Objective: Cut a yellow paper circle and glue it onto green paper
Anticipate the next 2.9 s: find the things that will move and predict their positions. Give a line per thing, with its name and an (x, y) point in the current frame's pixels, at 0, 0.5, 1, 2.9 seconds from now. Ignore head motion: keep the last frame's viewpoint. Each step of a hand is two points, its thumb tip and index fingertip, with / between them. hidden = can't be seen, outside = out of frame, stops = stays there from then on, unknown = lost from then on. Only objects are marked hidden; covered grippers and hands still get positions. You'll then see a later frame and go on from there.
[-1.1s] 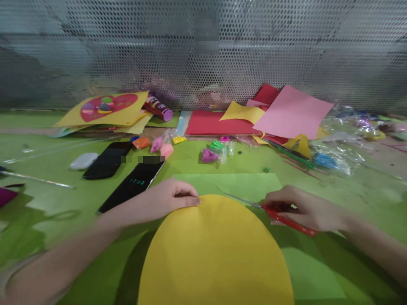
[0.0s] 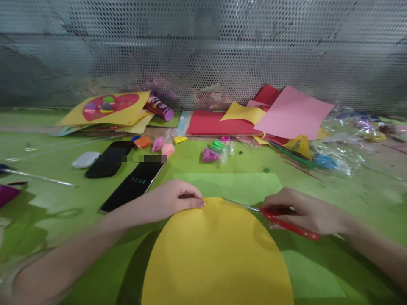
yellow paper circle: (218, 261) (204, 266) (204, 167) hidden
red-handled scissors: (275, 218) (295, 195) (317, 172) (317, 172)
left hand: (207, 203)/(203, 213) (206, 221)/(201, 230) (169, 147)/(172, 148) unknown

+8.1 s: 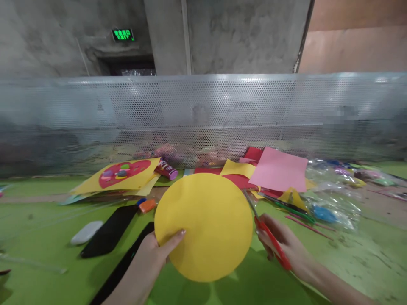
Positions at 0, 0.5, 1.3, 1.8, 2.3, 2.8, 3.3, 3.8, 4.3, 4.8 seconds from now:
right hand: (253, 225)/(258, 233) (254, 229)/(260, 237) (254, 232)/(260, 239) (253, 235)/(260, 240) (256, 233)/(261, 239) (255, 232)/(261, 240) (253, 237)/(261, 241) (253, 236)/(261, 242) (252, 237)/(266, 244) (253, 237)/(264, 244)

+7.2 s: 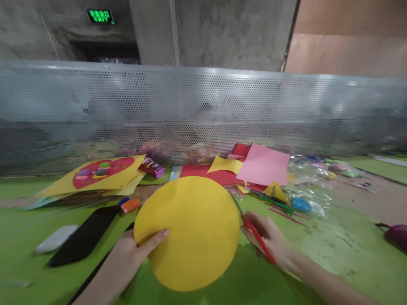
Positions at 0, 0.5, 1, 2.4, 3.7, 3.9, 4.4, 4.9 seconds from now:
yellow paper circle: (189, 232) (189, 231) (189, 233) (189, 235) (191, 241) (191, 241) (193, 246) (193, 247)
left hand: (167, 230)/(167, 226) (168, 228)/(169, 226) (169, 229)/(170, 228) (169, 229)/(167, 231) (169, 231)/(171, 232) (169, 231)/(170, 231) (172, 232)/(172, 235) (171, 234)/(172, 237)

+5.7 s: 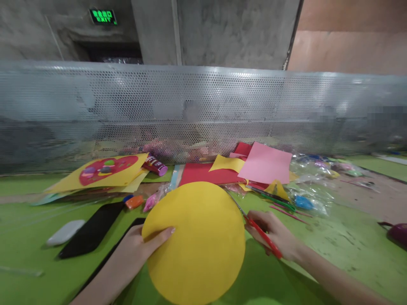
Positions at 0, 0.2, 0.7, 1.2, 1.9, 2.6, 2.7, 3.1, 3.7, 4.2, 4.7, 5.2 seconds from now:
yellow paper circle: (195, 241) (195, 241) (202, 243) (218, 266) (220, 275) (218, 274) (218, 274) (217, 273) (215, 271) (199, 238) (188, 211) (198, 232)
red-handled scissors: (255, 225) (255, 225) (263, 210) (270, 225) (269, 231) (270, 232) (270, 232) (270, 232) (270, 230) (268, 209) (266, 203) (265, 217)
left hand: (174, 227)/(176, 230) (175, 227)/(175, 230) (181, 235)/(185, 228) (190, 258)/(191, 247) (192, 264)/(189, 257) (191, 262)/(189, 256) (191, 263)/(190, 258) (191, 262)/(189, 256) (189, 261)/(187, 256) (179, 232)/(180, 227) (169, 217)/(169, 209) (176, 231)/(180, 221)
right hand: (243, 225)/(258, 234) (243, 225)/(259, 233) (253, 211)/(257, 216) (256, 227)/(272, 230) (255, 234)/(272, 237) (255, 233)/(273, 236) (255, 233)/(273, 236) (255, 234)/(275, 235) (256, 232)/(274, 232) (257, 211)/(261, 216) (255, 204)/(257, 209) (252, 216)/(263, 225)

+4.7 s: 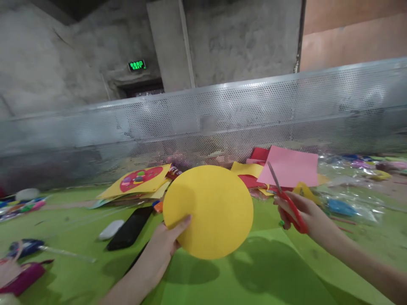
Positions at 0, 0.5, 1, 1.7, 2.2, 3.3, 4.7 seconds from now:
yellow paper circle: (208, 211) (218, 231) (226, 244) (225, 243) (225, 242) (207, 214) (210, 220)
red-handled scissors: (286, 200) (287, 215) (290, 221) (290, 219) (289, 219) (290, 202) (271, 232)
left hand: (192, 215)/(191, 209) (198, 227)/(201, 220) (204, 232)/(206, 229) (204, 232)/(205, 229) (204, 232)/(205, 229) (193, 217)/(192, 209) (193, 218)/(192, 211)
right hand: (274, 201)/(278, 209) (272, 214)/(286, 224) (274, 219)/(282, 231) (275, 222)/(288, 232) (275, 224)/(289, 232) (277, 198)/(281, 212) (260, 234)/(265, 243)

